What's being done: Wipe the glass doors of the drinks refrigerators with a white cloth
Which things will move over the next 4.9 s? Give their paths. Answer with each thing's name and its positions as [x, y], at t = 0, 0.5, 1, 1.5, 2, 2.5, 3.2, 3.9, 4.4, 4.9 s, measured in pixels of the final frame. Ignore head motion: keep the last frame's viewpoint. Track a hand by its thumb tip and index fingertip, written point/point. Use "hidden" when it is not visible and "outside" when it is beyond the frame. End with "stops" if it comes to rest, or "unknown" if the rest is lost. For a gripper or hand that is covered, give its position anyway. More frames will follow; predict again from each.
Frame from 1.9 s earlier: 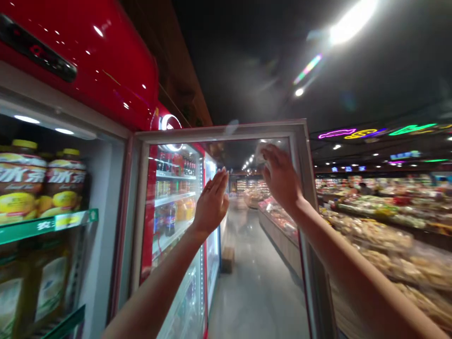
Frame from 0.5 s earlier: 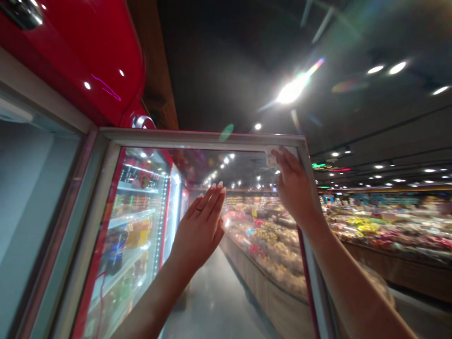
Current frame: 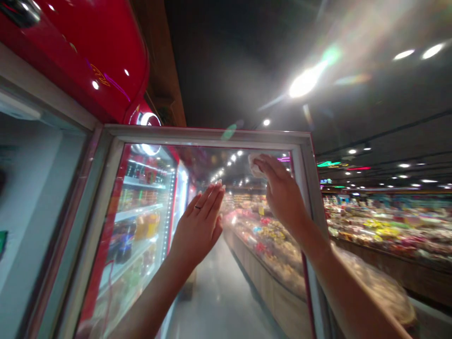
white cloth: [255, 165] [243, 163] [229, 160] [219, 154] [190, 161] [203, 154] [191, 158] [187, 154] stops
glass refrigerator door with grey frame: [201, 243] [208, 251] [208, 255] [210, 244] [212, 239] [208, 237] [213, 242] [216, 238] [220, 242] [209, 232]
left hand: [214, 215]/[225, 189] [217, 215]/[229, 190] [211, 226]/[220, 197] [185, 203]/[182, 175] [182, 203]/[179, 174] [191, 209]/[178, 176] [187, 207]/[179, 176] [147, 246]/[158, 206] unknown
right hand: [272, 178]/[251, 159] [261, 178]/[240, 160] [241, 173]/[224, 156] [234, 169]/[213, 149] [213, 172]/[188, 161] [226, 166]/[199, 152] [213, 171]/[189, 157] [206, 165]/[185, 150] [197, 166]/[183, 149] [205, 169]/[183, 152]

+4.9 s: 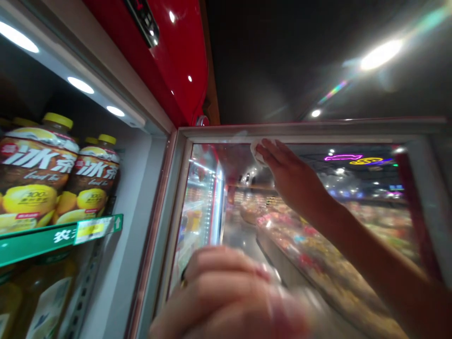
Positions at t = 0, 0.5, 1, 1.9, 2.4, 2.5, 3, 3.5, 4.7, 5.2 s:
white cloth: [258, 152] [237, 155] [221, 155] [200, 159] [198, 154] [197, 153] [226, 175] [226, 201] [200, 155] [225, 164]
glass refrigerator door with grey frame: [293, 240] [288, 243] [289, 244] [279, 242] [270, 246] [270, 246] [279, 255] [292, 268] [289, 251] [306, 258]
left hand: [216, 277]/[233, 246] [223, 208]/[222, 181] [221, 208]/[222, 181] [221, 209]/[220, 181] [220, 209]/[221, 182] [221, 209]/[222, 182] [231, 209]/[218, 178] [222, 209]/[234, 194] [201, 166]/[211, 157] [217, 171]/[225, 152]
right hand: [280, 167]/[253, 149] [256, 169]/[233, 152] [239, 165]/[218, 155] [207, 162]/[191, 160] unknown

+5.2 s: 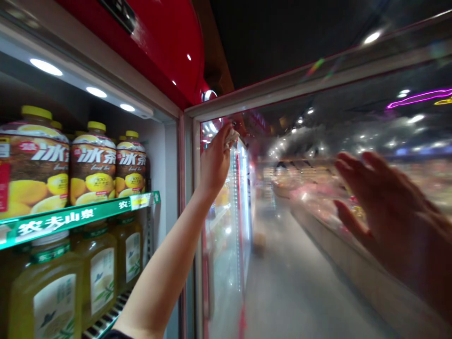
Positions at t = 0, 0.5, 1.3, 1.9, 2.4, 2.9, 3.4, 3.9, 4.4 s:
white cloth: [232, 137] [256, 135] [343, 124] [390, 118] [431, 98] [419, 98] outside outside outside
glass refrigerator door with grey frame: [314, 212] [326, 223] [349, 244] [364, 257] [353, 257] [358, 266] [361, 272] [344, 260] [348, 257]
left hand: [225, 144]/[229, 124] [247, 143]/[262, 126] [324, 139]/[361, 113] [371, 132]/[416, 108] [409, 114]/outside [396, 116]/outside [408, 125]/outside [422, 123]/outside [410, 141]/outside

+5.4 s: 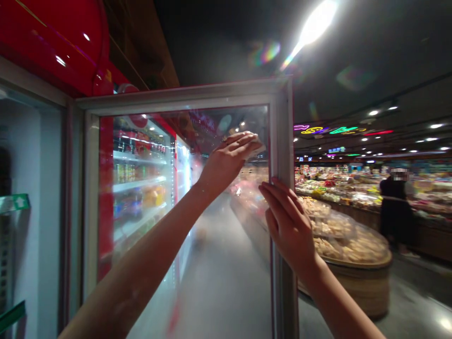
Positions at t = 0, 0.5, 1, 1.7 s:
white cloth: [254, 147] [251, 144] [223, 152] [168, 147]
glass refrigerator door with grey frame: [184, 217] [193, 224] [187, 217] [174, 217]
left hand: [244, 156]/[268, 148] [237, 155]/[259, 148] [212, 157]/[228, 151] [166, 156]/[177, 146]
right hand: [272, 205]/[259, 183] [265, 206]/[256, 182] [230, 202]/[214, 175] [190, 205]/[168, 179]

